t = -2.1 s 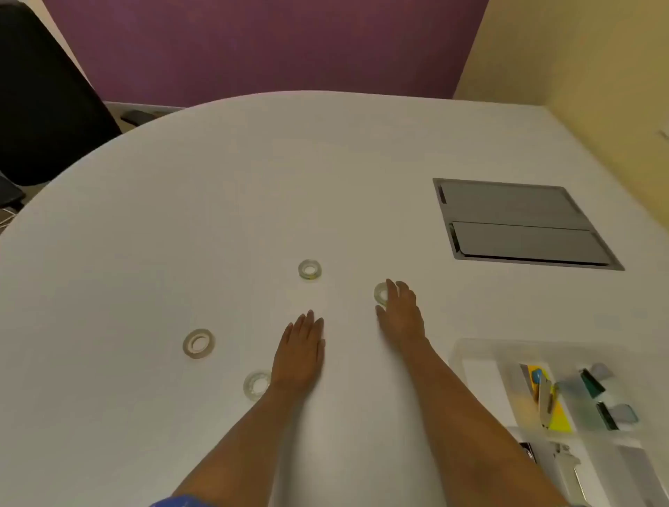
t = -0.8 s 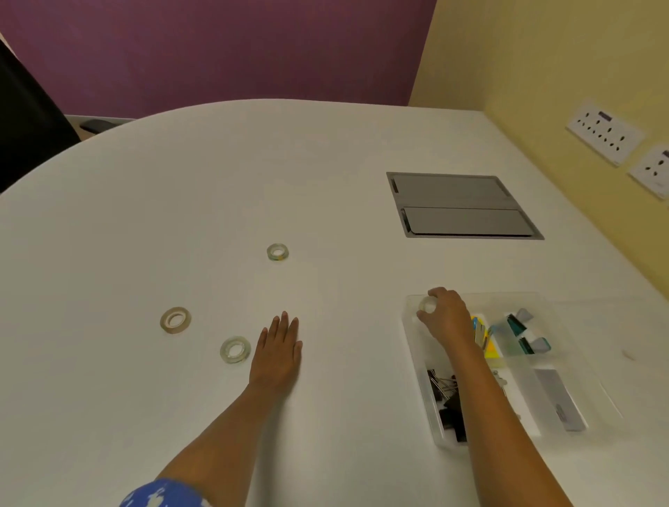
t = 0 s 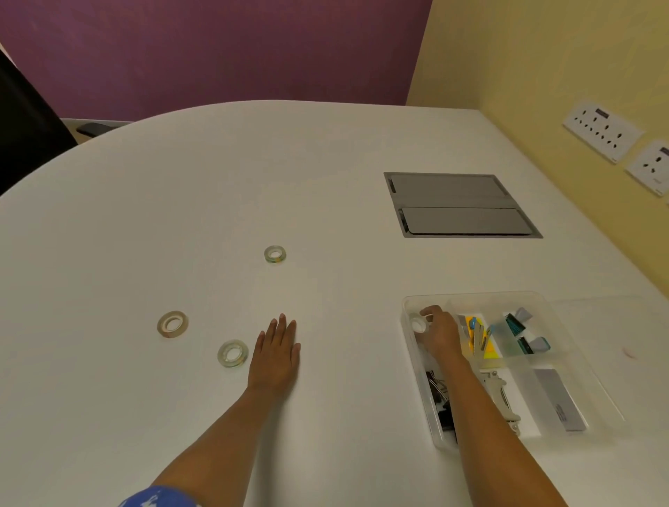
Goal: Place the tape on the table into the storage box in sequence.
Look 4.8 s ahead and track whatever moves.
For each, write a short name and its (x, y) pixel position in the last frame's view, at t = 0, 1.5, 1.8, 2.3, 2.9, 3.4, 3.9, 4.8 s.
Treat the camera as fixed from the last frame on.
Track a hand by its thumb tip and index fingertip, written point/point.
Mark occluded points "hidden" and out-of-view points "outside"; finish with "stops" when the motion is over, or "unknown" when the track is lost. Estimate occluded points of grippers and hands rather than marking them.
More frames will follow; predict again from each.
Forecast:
small clear tape roll: (275, 254) (277, 256) (299, 249) (364, 269) (426, 313) (421, 336) stops
left hand: (294, 341)/(290, 316) (295, 302)/(287, 279) (295, 308)/(286, 283) (308, 349)/(294, 322) (333, 373)/(316, 345) (333, 373)/(315, 345) (333, 374)/(314, 345) (320, 373)/(312, 343)
right hand: (415, 336)/(425, 317) (278, 261)/(275, 244) (298, 257)/(300, 237) (360, 277)/(367, 252) (422, 324)/(429, 297) (420, 347)/(420, 321) (422, 341)/(419, 321) (304, 326)/(303, 303)

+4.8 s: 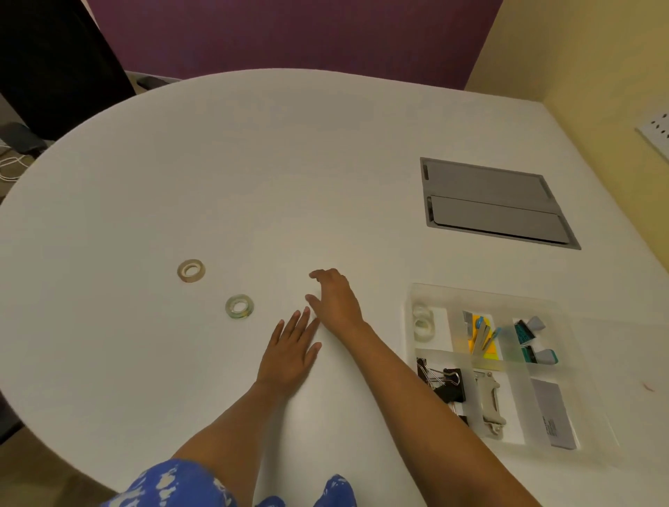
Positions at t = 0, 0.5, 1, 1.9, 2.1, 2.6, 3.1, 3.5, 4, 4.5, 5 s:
greenish clear tape roll: (239, 306) (237, 306) (276, 283) (432, 308) stops
tan tape roll: (191, 271) (191, 271) (191, 271) (191, 271) (191, 271) (191, 271) (191, 271) (191, 271) (190, 271) (220, 266) (333, 276)
right hand: (306, 293)/(309, 272) (239, 318)/(233, 287) (277, 291)/(280, 264) (424, 315)/(445, 301) (426, 315)/(442, 302) (414, 289)/(418, 277) (298, 272)/(303, 257) (232, 270)/(238, 253) (186, 283)/(194, 253) (213, 277)/(222, 251) (328, 286)/(342, 261)

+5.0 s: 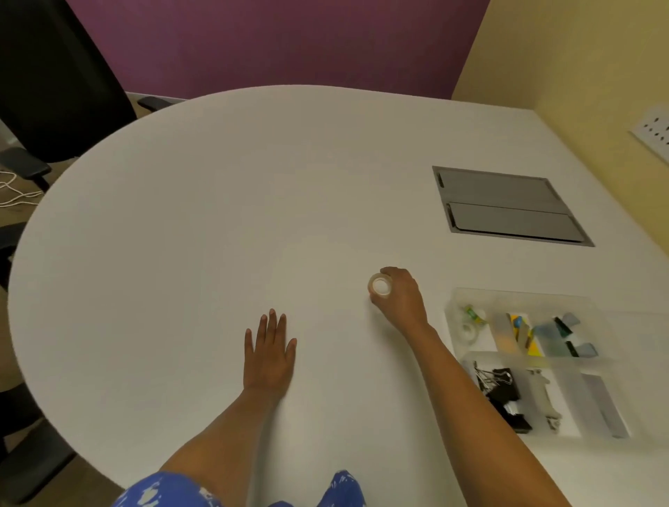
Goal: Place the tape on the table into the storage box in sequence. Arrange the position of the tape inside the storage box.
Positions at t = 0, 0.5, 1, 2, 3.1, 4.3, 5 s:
tan tape roll: (380, 285) (491, 318) (489, 318) (492, 314) (494, 318) hidden (506, 348)
left hand: (293, 338)/(281, 311) (387, 351)/(373, 323) (404, 351)/(391, 326) (483, 325)/(475, 308) (476, 340)/(461, 319) (474, 340)/(457, 327) (482, 323)/(465, 309)
right hand: (378, 295)/(389, 271) (481, 324)/(489, 304) (494, 316)/(487, 293) (491, 314)/(482, 295) (497, 320)/(478, 297) (489, 333)/(484, 319) (499, 326)/(480, 322)

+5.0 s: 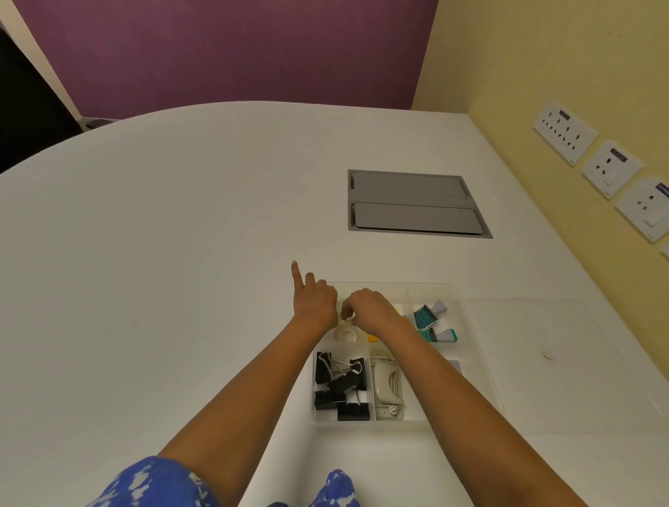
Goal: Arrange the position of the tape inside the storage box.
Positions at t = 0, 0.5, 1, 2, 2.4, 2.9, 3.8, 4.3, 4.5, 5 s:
greenish clear tape roll: hidden hidden (348, 309) (341, 314) (347, 299) (356, 291) (360, 295) (344, 313) stops
left hand: (335, 313)/(326, 300) (335, 311)/(328, 298) (334, 329)/(331, 311) (328, 307)/(326, 302) (331, 307)/(327, 310) (335, 311)/(329, 308) (342, 282)/(333, 282) (337, 272)/(324, 267) (335, 275)/(323, 270) (342, 306)/(332, 302)
right hand: (355, 315)/(343, 313) (358, 315)/(337, 321) (377, 302)/(355, 298) (346, 309)/(348, 305) (346, 303)/(351, 299) (356, 300)/(359, 291) (361, 304)/(362, 295) (354, 313)/(352, 307) (357, 311)/(352, 306) (371, 289)/(362, 282)

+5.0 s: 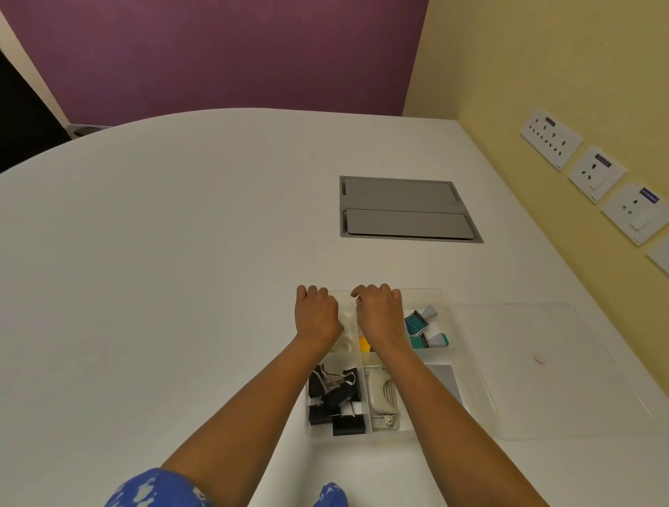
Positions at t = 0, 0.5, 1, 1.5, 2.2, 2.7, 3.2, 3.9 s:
left hand: (335, 314)/(324, 310) (323, 320)/(316, 318) (331, 320)/(326, 308) (330, 322)/(321, 312) (326, 316)/(327, 308) (338, 341)/(327, 327) (340, 340)/(322, 328) (326, 303)/(327, 301)
right hand: (363, 296)/(355, 290) (367, 300)/(356, 293) (347, 314)/(339, 303) (332, 319)/(337, 308) (344, 317)/(341, 307) (340, 342)/(334, 329) (341, 341)/(339, 327) (358, 309)/(354, 295)

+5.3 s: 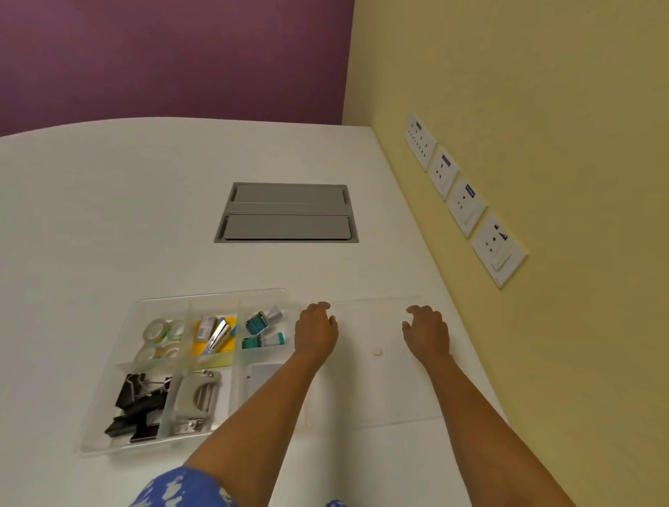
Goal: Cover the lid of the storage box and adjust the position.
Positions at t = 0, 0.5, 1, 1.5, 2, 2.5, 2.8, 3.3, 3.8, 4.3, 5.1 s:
clear plastic lid with red dot: (377, 358) (378, 356) (395, 324) (358, 252) (259, 252) (221, 324) (208, 355) (214, 366) (218, 359) (222, 359) (223, 361)
left hand: (330, 315)/(326, 303) (331, 326)/(308, 316) (320, 262)/(324, 263) (247, 192)/(288, 203) (162, 267)/(172, 240) (129, 280)/(141, 280) (121, 308)/(124, 297) (130, 310)/(131, 308) (138, 303)/(144, 296) (131, 301)/(143, 299) (139, 297)/(147, 311)
right hand: (407, 320)/(411, 306) (432, 332)/(440, 321) (475, 304)/(470, 294) (472, 254)/(450, 246) (354, 262)/(353, 261) (306, 285)/(310, 277) (293, 311)/(301, 301) (294, 309)/(301, 307) (295, 292)/(296, 295) (292, 287)/(299, 305) (293, 289)/(301, 306)

